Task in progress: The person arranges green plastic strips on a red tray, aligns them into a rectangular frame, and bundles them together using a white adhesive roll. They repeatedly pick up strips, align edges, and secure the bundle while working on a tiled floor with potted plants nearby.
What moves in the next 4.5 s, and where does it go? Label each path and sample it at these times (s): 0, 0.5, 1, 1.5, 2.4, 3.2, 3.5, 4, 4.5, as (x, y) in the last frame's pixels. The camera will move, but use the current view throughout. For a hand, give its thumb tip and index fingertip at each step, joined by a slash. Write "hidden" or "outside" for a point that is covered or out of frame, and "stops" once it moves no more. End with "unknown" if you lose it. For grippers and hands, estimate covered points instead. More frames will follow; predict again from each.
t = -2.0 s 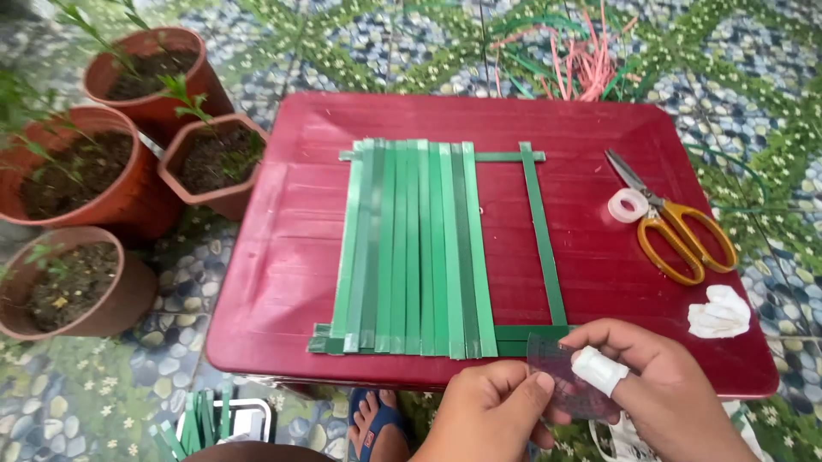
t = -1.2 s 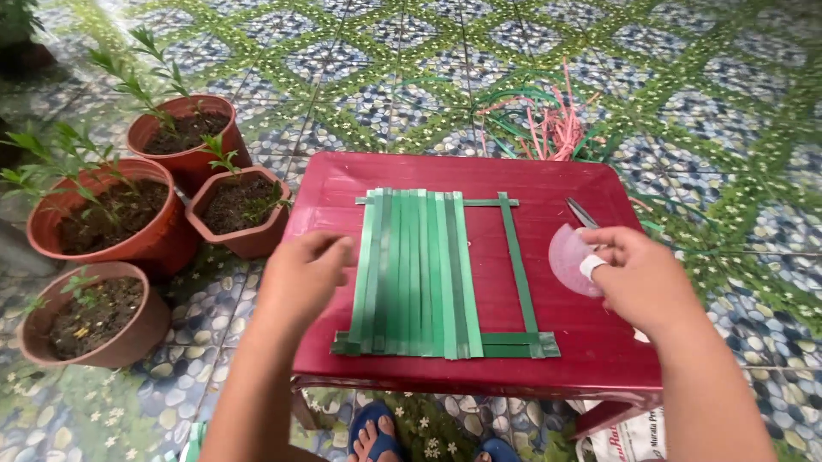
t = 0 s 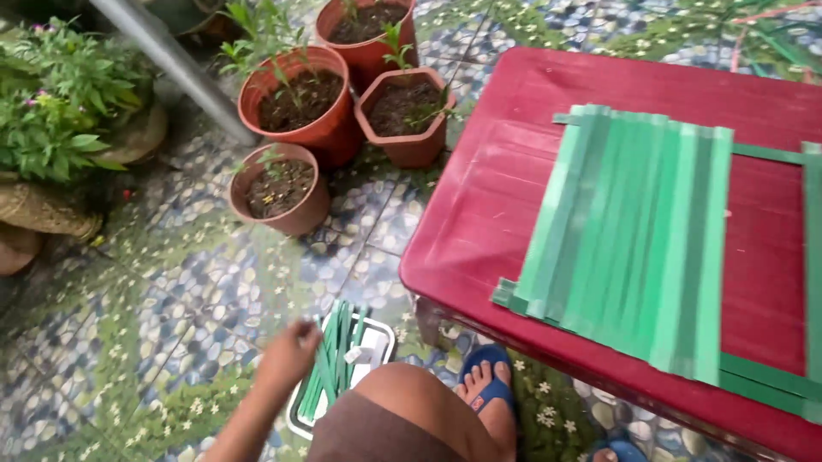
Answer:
bundle of green plastic strips: (331, 357) (325, 353) (326, 356) (263, 310) outside (574, 59) (577, 64) (590, 81) (588, 86)
green plastic strip: hidden hidden hidden hidden outside (784, 257) (764, 256) (757, 263) (748, 260)
left hand: (321, 332)/(316, 329) (342, 384)/(316, 380) (330, 398)/(326, 394) (276, 361)/(287, 362) outside/(773, 251) (570, 112)/(583, 127) (568, 117)/(582, 132) (574, 126)/(584, 140) (575, 128)/(585, 141)
right hand: (463, 411)/(463, 382) (450, 390)/(454, 381) (450, 382)/(461, 372) (736, 340)/(720, 318) outside (801, 258)/(786, 256) (801, 262)/(800, 248) (788, 283)/(774, 249) (778, 281)/(761, 250)

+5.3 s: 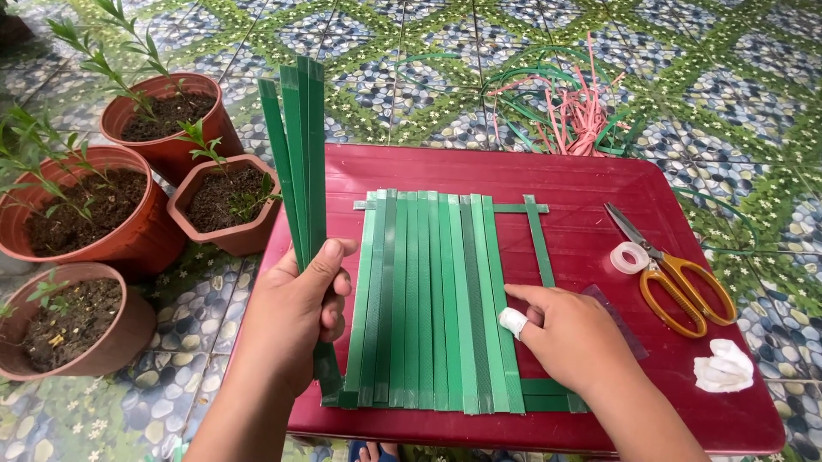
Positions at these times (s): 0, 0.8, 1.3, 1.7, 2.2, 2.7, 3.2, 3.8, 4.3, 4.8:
bundle of green plastic strips: (310, 231) (428, 268) (416, 259) (352, 234) (347, 232) (346, 231) (345, 233) (344, 233) (346, 230) (420, 283)
dark green plastic strip: hidden (473, 218) (585, 248) (539, 296) (519, 300) stops
left hand: (335, 243)/(353, 246) (450, 299)/(466, 298) (439, 292)/(455, 286) (377, 258)/(398, 255) (374, 258)/(395, 254) (375, 258)/(394, 255) (372, 258)/(392, 255) (371, 257)/(392, 255) (373, 259)/(392, 256) (435, 294)/(460, 293)
right hand: (520, 316)/(506, 289) (540, 323)/(500, 282) (575, 286)/(553, 288) (540, 293)/(537, 300) (536, 297)/(536, 295) (532, 312)/(528, 290) (538, 317)/(522, 295) (537, 320)/(520, 299) (534, 319)/(519, 298) (539, 337)/(491, 300)

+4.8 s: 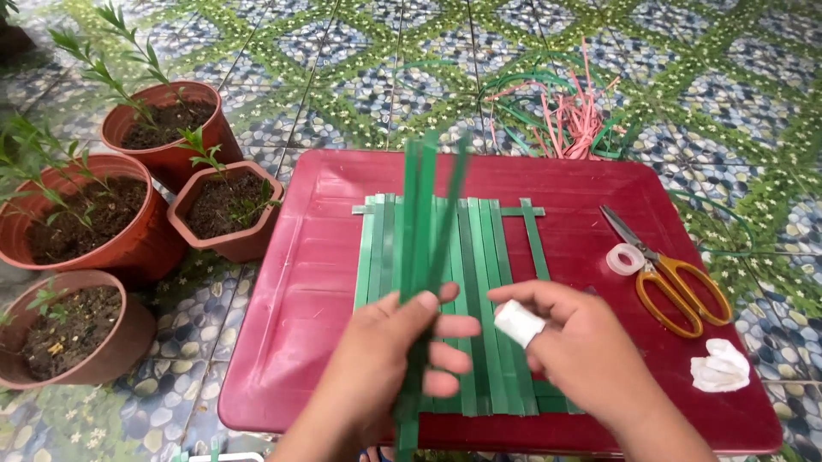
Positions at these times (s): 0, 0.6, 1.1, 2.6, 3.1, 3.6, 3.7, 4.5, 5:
bundle of green plastic strips: (417, 285) (428, 284) (370, 255) (367, 253) (366, 253) (369, 254) (371, 258) (480, 310) (397, 279)
dark green plastic strip: (443, 237) (553, 261) (538, 299) (528, 304) stops
light green plastic strip: hidden (466, 220) (391, 220) (385, 226) (384, 226) (388, 229) (389, 231) (498, 272) (567, 302)
left hand: (433, 295)/(457, 294) (456, 310)/(465, 289) (397, 273)/(406, 251) (393, 272)/(402, 252) (390, 272)/(399, 255) (394, 273)/(403, 255) (395, 276)/(409, 259) (503, 343)/(510, 339) (424, 291)/(426, 261)
right hand: (535, 336)/(488, 301) (532, 301)/(526, 318) (547, 316)/(541, 325) (534, 322)/(523, 305) (536, 325)/(523, 306) (534, 326)/(521, 303) (538, 315)/(525, 294) (511, 331)/(499, 343) (585, 310)/(566, 313)

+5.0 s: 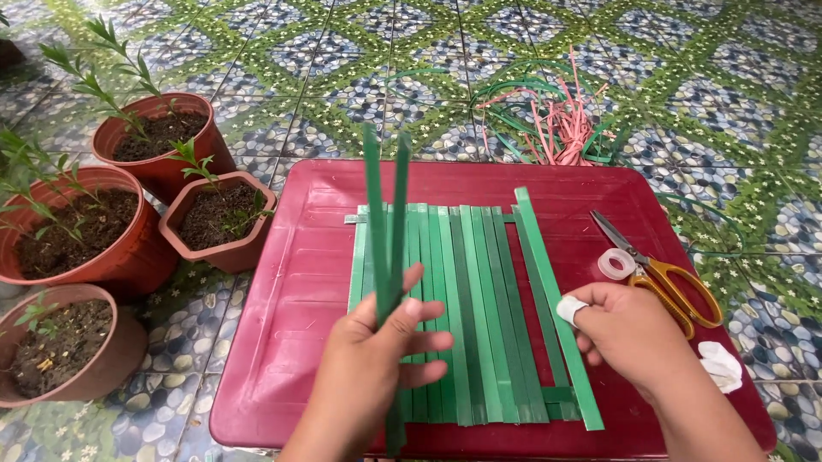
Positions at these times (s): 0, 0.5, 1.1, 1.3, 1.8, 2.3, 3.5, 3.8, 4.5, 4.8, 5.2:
bundle of green plastic strips: (388, 289) (379, 281) (378, 279) (376, 277) (377, 281) (380, 282) (374, 281) (371, 281) (345, 270) (336, 271) (335, 272)
light green plastic strip: (559, 308) (542, 310) (533, 309) stops
left hand: (414, 301)/(417, 270) (405, 298)/(409, 267) (404, 294)/(408, 265) (401, 294)/(405, 265) (403, 294)/(409, 266) (406, 296)/(414, 268) (392, 288)/(414, 293) (391, 291)/(410, 292) (367, 276)/(387, 274) (358, 275)/(378, 271) (355, 275)/(377, 273)
right hand: (576, 316)/(558, 319) (552, 312)/(545, 319) (545, 315)/(539, 317) (544, 313)/(540, 316) (545, 325)/(524, 309) (546, 328)/(524, 308) (558, 324)/(544, 304) (561, 322)/(546, 300) (572, 316)/(556, 292) stops

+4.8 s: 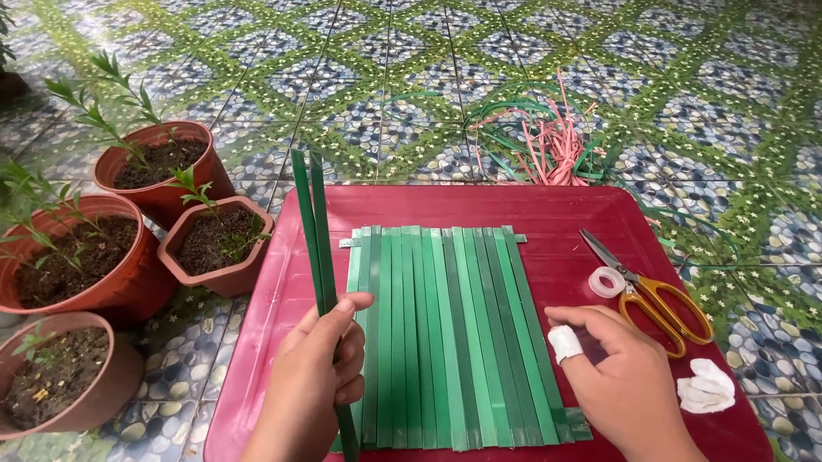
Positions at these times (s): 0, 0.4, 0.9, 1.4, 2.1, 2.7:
left hand: (349, 304)/(369, 299) (346, 304)/(368, 301) (351, 309)/(369, 302) (349, 309)/(370, 304) (355, 318)/(378, 312) (357, 320)/(380, 314)
right hand: (564, 337)/(547, 314) (561, 340)/(546, 315) (541, 344)/(534, 308) (525, 367)/(522, 303) outside/(497, 386) outside/(495, 417)

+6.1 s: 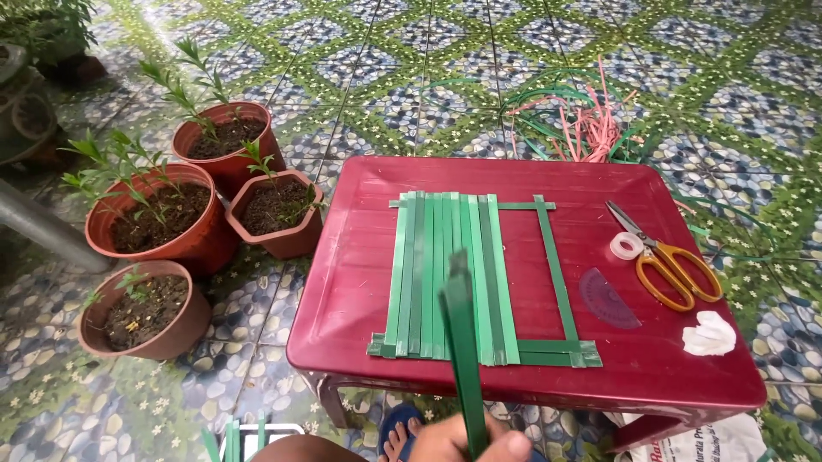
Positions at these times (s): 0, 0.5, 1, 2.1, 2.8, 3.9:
bundle of green plastic strips: hidden (365, 394) (203, 318) (235, 421) stops

